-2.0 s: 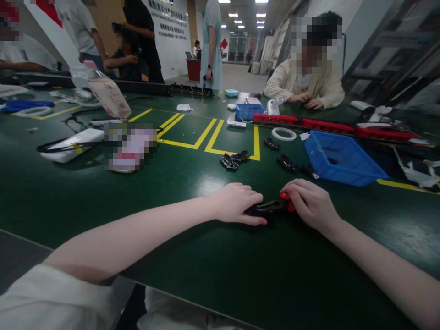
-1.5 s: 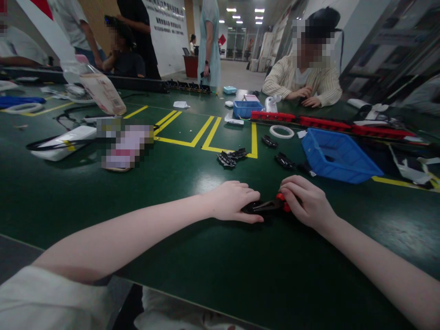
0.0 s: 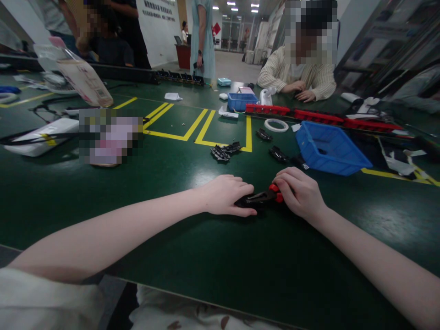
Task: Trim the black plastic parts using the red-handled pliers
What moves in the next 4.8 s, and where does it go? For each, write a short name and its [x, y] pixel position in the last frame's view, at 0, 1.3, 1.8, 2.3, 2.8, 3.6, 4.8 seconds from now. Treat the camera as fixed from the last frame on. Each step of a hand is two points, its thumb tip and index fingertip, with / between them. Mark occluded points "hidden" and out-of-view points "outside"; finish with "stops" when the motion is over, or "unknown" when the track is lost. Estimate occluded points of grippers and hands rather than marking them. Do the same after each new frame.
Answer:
red-handled pliers: [274, 193] [276, 195] [274, 195] [278, 194] [281, 188] [284, 188] hidden
black plastic part: [245, 201] [246, 201] [246, 201] [246, 201] [247, 203] [240, 198] [235, 186]
left hand: [257, 215]/[244, 200] [257, 214]/[246, 198] [257, 215]/[247, 198] [258, 215]/[246, 199] [253, 217]/[244, 200] [243, 213]/[238, 196] [236, 198]/[228, 184]
right hand: [277, 181]/[273, 187] [282, 180]/[275, 188] [278, 181]/[274, 188] [279, 179]/[276, 187] [292, 172]/[284, 182] [290, 200]/[291, 175] unknown

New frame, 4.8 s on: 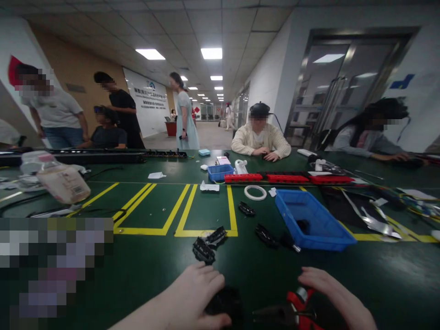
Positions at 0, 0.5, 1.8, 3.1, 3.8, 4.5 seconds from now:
red-handled pliers: hidden [283, 308] [267, 327] [265, 322] [263, 321] [267, 329]
black plastic part: [225, 304] [224, 292] [217, 317] [219, 318] [221, 314] [220, 318]
left hand: outside/[217, 303] [229, 323]/[222, 293] outside/[210, 315] outside/[215, 314] outside/[221, 310] outside/[219, 315]

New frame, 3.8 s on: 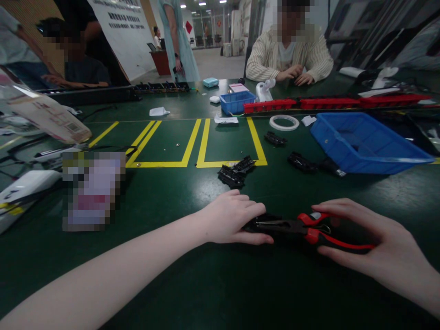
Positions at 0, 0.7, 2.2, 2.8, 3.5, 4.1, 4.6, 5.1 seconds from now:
red-handled pliers: [308, 229] [312, 235] [330, 258] [344, 277] [328, 249] [320, 229] [314, 234] [315, 235]
left hand: [271, 245]/[258, 222] [272, 253]/[257, 225] [373, 270]/[358, 250] [392, 285]/[372, 266] [258, 239]/[261, 205] [258, 245]/[256, 221] [261, 248]/[259, 221] [265, 252]/[253, 225]
right hand: [318, 243]/[314, 211] [325, 245]/[322, 214] [343, 270]/[352, 257] [347, 271]/[367, 257] [342, 256]/[339, 217] [333, 240]/[329, 207] [326, 246]/[321, 216] [325, 247]/[320, 219]

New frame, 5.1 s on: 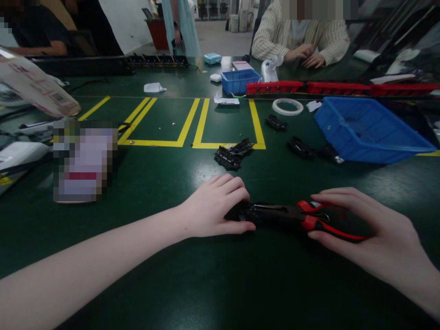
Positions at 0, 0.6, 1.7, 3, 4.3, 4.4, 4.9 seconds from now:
red-handled pliers: [306, 215] [300, 220] [301, 227] [301, 227] [299, 222] [306, 224] [293, 196]
left hand: [255, 229]/[246, 205] [253, 231]/[245, 208] [258, 236]/[245, 213] [259, 241]/[248, 215] [258, 238]/[253, 212] [258, 237]/[257, 209] [256, 226]/[265, 200]
right hand: [314, 227]/[312, 201] [308, 232]/[305, 206] [309, 235]/[307, 212] [308, 238]/[308, 212] [305, 231]/[298, 206] [306, 228]/[300, 206] [289, 189]/[279, 186]

